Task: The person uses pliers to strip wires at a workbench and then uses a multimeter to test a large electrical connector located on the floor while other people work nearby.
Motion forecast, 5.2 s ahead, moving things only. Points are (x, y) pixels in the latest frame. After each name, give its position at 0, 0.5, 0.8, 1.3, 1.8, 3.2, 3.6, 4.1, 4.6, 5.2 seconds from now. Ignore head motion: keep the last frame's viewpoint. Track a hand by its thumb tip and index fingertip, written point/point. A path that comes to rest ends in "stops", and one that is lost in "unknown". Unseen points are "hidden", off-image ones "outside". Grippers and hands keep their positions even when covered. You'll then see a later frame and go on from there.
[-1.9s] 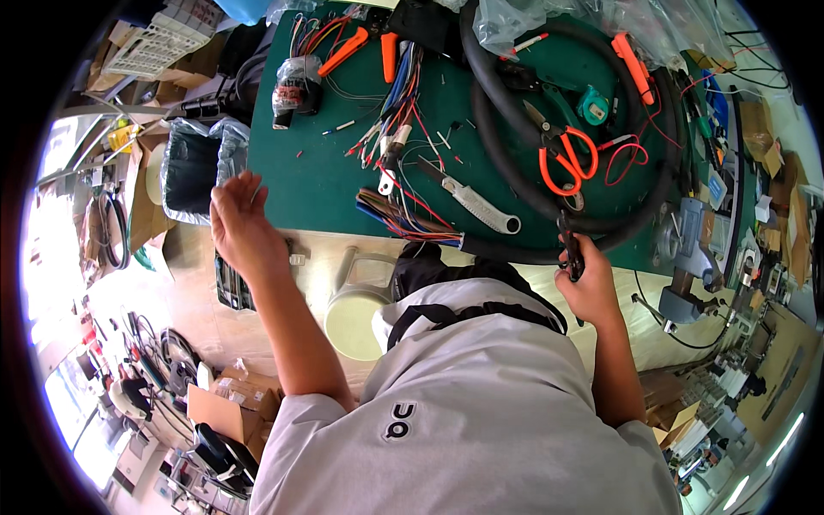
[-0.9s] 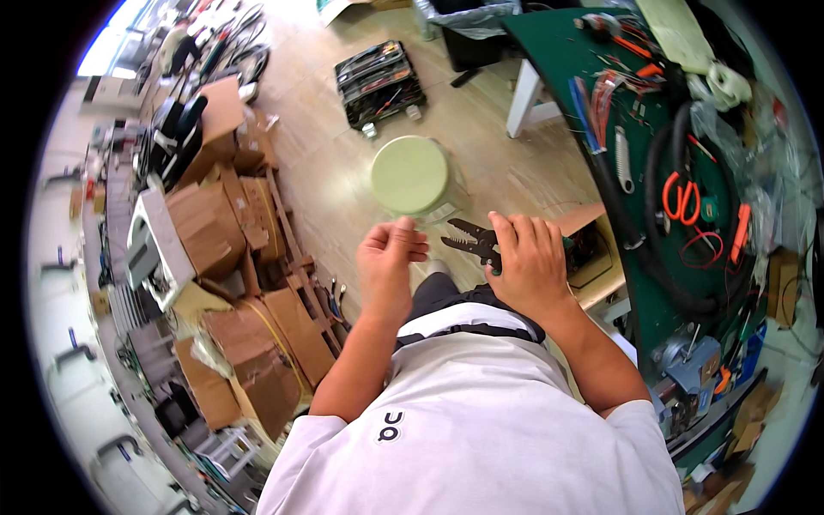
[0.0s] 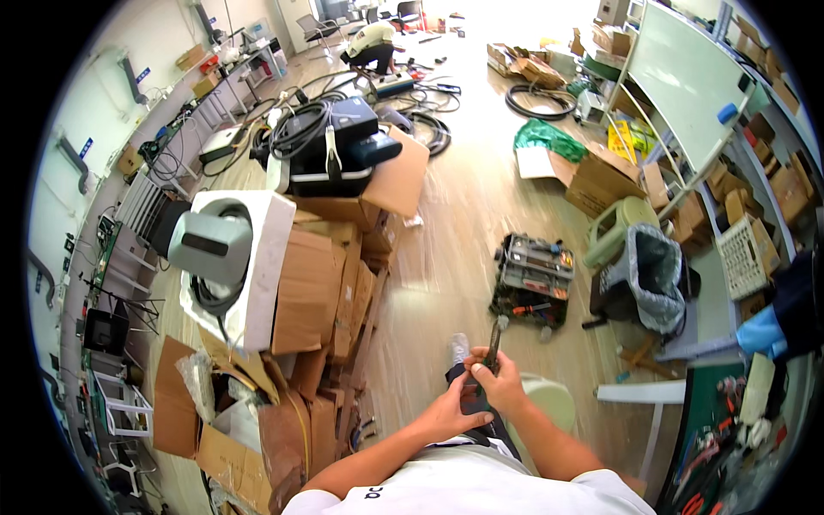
green-handled wire stripper pliers: (491, 357) (463, 140) (525, 143) (520, 74) (516, 41) (436, 41) (431, 63) stops
left hand: (490, 417)/(474, 378) (483, 186)/(468, 174) (464, 94)/(461, 102) (448, 81)/(441, 87) (443, 81)/(445, 86) (455, 47)/(452, 52) (452, 51)/(448, 55) (447, 49)/(444, 54) (451, 50)/(449, 54) (458, 54)/(458, 58)
right hand: (476, 366)/(473, 354) (459, 160)/(454, 156) (526, 164)/(535, 163) (541, 137)/(547, 146) (517, 49)/(523, 51) (437, 46)/(440, 48) (433, 67)/(435, 67) (432, 74)/(433, 72) (434, 69)/(432, 68) (457, 43)/(455, 44)

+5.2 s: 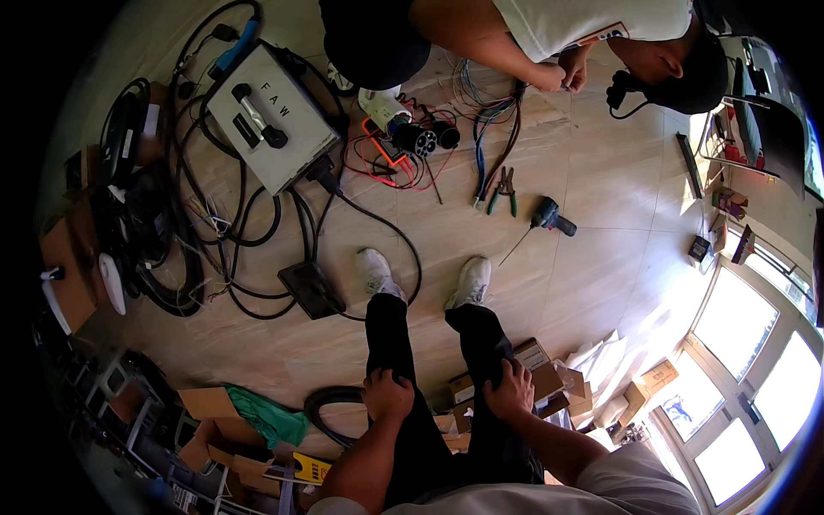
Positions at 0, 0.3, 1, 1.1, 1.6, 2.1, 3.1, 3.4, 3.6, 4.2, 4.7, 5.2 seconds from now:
orange multimeter: (382, 144) (382, 144) (382, 144) (382, 144) (382, 144) (382, 141) (380, 144) (418, 176) (424, 187) (439, 211) (443, 240) (471, 252)
red test lead: (393, 178) (393, 178) (393, 178) (393, 178) (393, 178) (393, 178) (393, 178) (394, 187) (395, 194) (399, 221) (429, 205) (441, 209)
black test lead: (375, 165) (375, 165) (375, 165) (375, 165) (375, 165) (375, 165) hidden hidden hidden (435, 211) (438, 222) (480, 217)
left hand: (399, 381)/(387, 373) (396, 377)/(384, 370) (463, 252)/(457, 239) (465, 227)/(460, 211) (441, 158)/(431, 150) (429, 138)/(430, 147) (406, 134)/(415, 137) (393, 133)/(408, 136) (392, 132)/(407, 137) (396, 131)/(409, 135) (412, 137)/(420, 141) (434, 150)/(432, 154)
right hand: (489, 384)/(508, 359) (486, 385)/(503, 366) (484, 286)/(490, 269) (457, 243)/(464, 221) (411, 170)/(431, 161) (406, 167)/(424, 153) (404, 171)/(420, 149) (414, 196)/(436, 158) (433, 211)/(445, 166) (474, 247)/(464, 200) (475, 286)/(476, 238) (484, 290)/(482, 248)

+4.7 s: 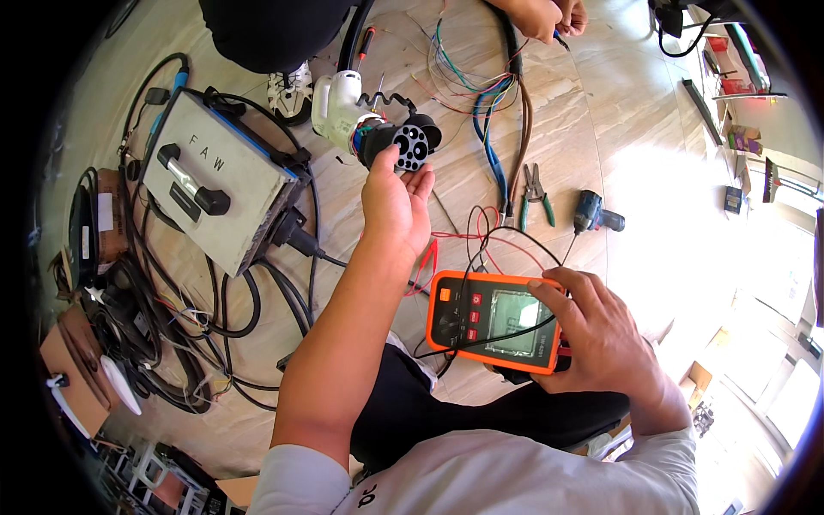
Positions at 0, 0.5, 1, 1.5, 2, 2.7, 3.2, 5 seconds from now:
orange multimeter: (494, 321) (575, 304) (602, 302) hidden hidden hidden hidden hidden
white and black charging connector: (369, 129) (391, 137) (382, 131) (382, 131) (382, 131) (382, 131) (382, 131) hidden
red test lead: (444, 245) (490, 238) (518, 243) (565, 457) hidden hidden hidden hidden
black test lead: (476, 290) (543, 250) (567, 262) outside hidden hidden hidden hidden
left hand: (390, 144)/(406, 149) (430, 162)/(429, 168) (427, 171)/(418, 185) (407, 446)/(449, 443) unknown
right hand: (550, 359)/(539, 285) (559, 354)/(546, 293) (578, 357)/(567, 292) outside/(630, 492) unknown

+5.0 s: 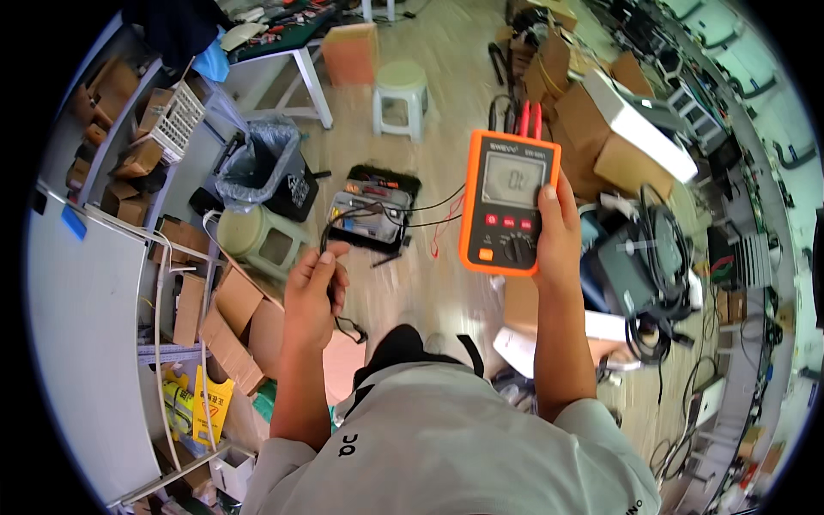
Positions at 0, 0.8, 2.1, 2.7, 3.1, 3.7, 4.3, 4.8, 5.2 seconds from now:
orange multimeter: (509, 203) (535, 21) outside outside outside (321, 5) outside stops
red test lead: (444, 225) (501, 18) outside outside outside outside outside outside outside
black test lead: (354, 219) (447, 38) outside outside (363, 5) (366, 1) outside outside outside
left hand: (329, 253)/(344, 249) (426, 38)/(432, 43) outside outside (366, 2)/(366, 6) outside outside outside outside
right hand: (545, 184)/(540, 159) (555, 10)/(550, 8) outside outside outside outside outside outside outside

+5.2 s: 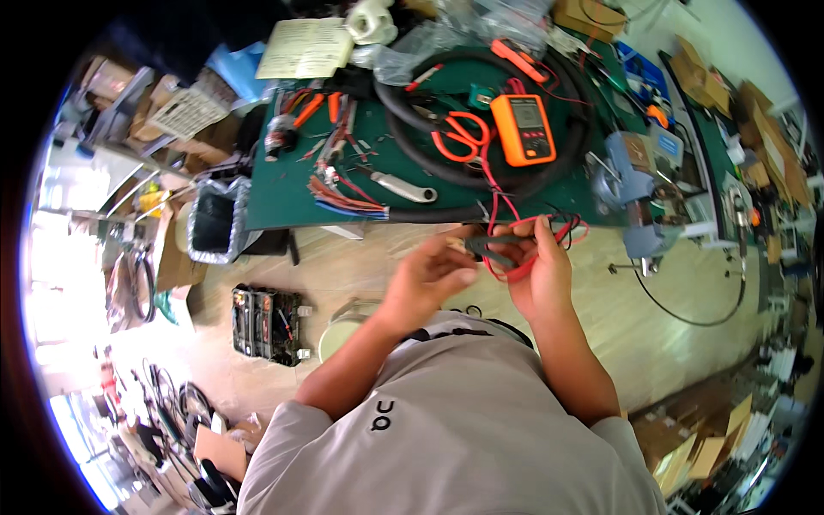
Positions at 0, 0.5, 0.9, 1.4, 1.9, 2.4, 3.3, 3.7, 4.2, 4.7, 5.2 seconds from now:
red test lead: (521, 245) (500, 229) (451, 167) (396, 131) (396, 131) (396, 131) (400, 142) (405, 161) (433, 154) (427, 159) (420, 186)
black test lead: (489, 247) (455, 279) (429, 220) (391, 188) (394, 187) (429, 186) (424, 186) (424, 186) (423, 187) (409, 178) (369, 173)
left hand: (470, 267)/(469, 238) (457, 294)/(449, 260) (423, 224)/(422, 199) (370, 227)/(366, 202) (343, 192)/(333, 191) (363, 175)/(363, 171) (285, 200)/(286, 199) (339, 217)/(334, 221) (410, 190)/(410, 184) (407, 176)/(404, 169) (410, 186)/(399, 181)
right hand: (545, 218)/(521, 227) (485, 251)/(471, 267) (418, 245)/(430, 199) (368, 184)/(393, 193) (373, 186)/(407, 198) (398, 176)/(434, 197) (418, 167)/(425, 161) (474, 181)/(466, 161) (498, 153)/(493, 136) (455, 148)/(457, 149) (408, 161)/(409, 165)

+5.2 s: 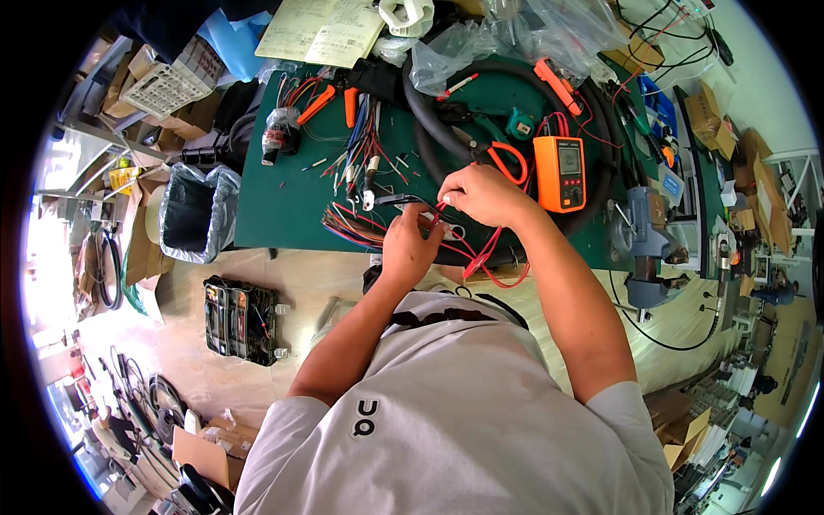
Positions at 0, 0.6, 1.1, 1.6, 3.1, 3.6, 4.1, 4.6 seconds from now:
red test lead: (479, 251) (483, 241) (480, 230) (494, 242) (469, 247) (467, 283) (424, 250) (438, 212)
left hand: (441, 223)/(428, 213) (430, 223)/(425, 232) (431, 220)/(427, 231) (421, 226)/(418, 235) (418, 214)/(430, 212) (426, 240)/(431, 238) (396, 251)/(399, 249) (328, 231)/(327, 218)
right hand: (448, 199)/(445, 200) (494, 259)/(491, 255) (478, 253)/(494, 237) (527, 255)/(528, 256) (490, 280)/(480, 262) (522, 301)/(518, 263) (445, 279)/(446, 247) (457, 247)/(461, 231)

